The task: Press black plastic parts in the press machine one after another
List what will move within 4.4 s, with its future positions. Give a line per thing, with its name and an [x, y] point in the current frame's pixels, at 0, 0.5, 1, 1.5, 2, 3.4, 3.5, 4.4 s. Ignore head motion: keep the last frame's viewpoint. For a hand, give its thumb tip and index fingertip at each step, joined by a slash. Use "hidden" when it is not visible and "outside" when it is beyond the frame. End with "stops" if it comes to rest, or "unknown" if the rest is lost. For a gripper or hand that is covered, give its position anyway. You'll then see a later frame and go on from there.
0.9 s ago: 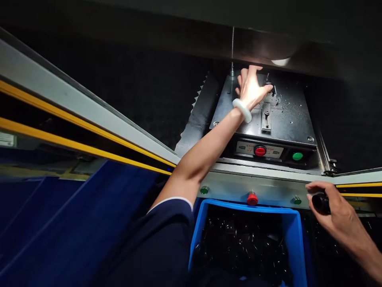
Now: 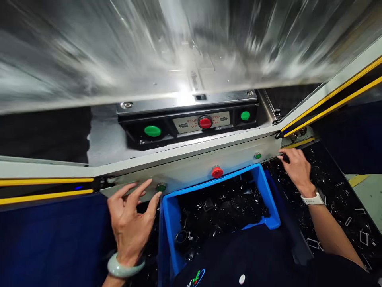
black plastic part: [178, 34] [178, 34] [178, 34] [178, 34] [178, 34] [269, 147] [271, 155] [281, 158]
black plastic part: hidden hidden hidden [219, 206] [218, 189] [182, 40] [179, 31] [178, 36]
left hand: [161, 193]/[155, 180] [190, 226]/[195, 218] [215, 227]/[220, 218] [209, 214]/[206, 210] [211, 196]/[214, 183] unknown
right hand: [281, 156]/[279, 152] [254, 185]/[252, 182] [246, 187]/[245, 186] [230, 197]/[230, 187] [220, 184]/[225, 182] [253, 150]/[258, 139] [256, 156]/[260, 149] [271, 157]/[271, 154]

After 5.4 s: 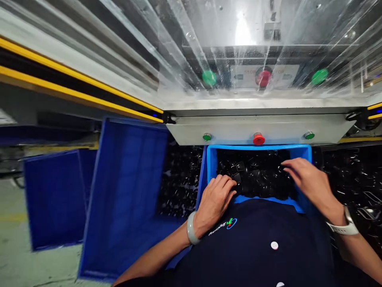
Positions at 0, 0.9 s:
left hand: [234, 190]/[235, 186] [248, 178]/[240, 164]
right hand: [290, 168]/[287, 162] [278, 166]/[279, 166]

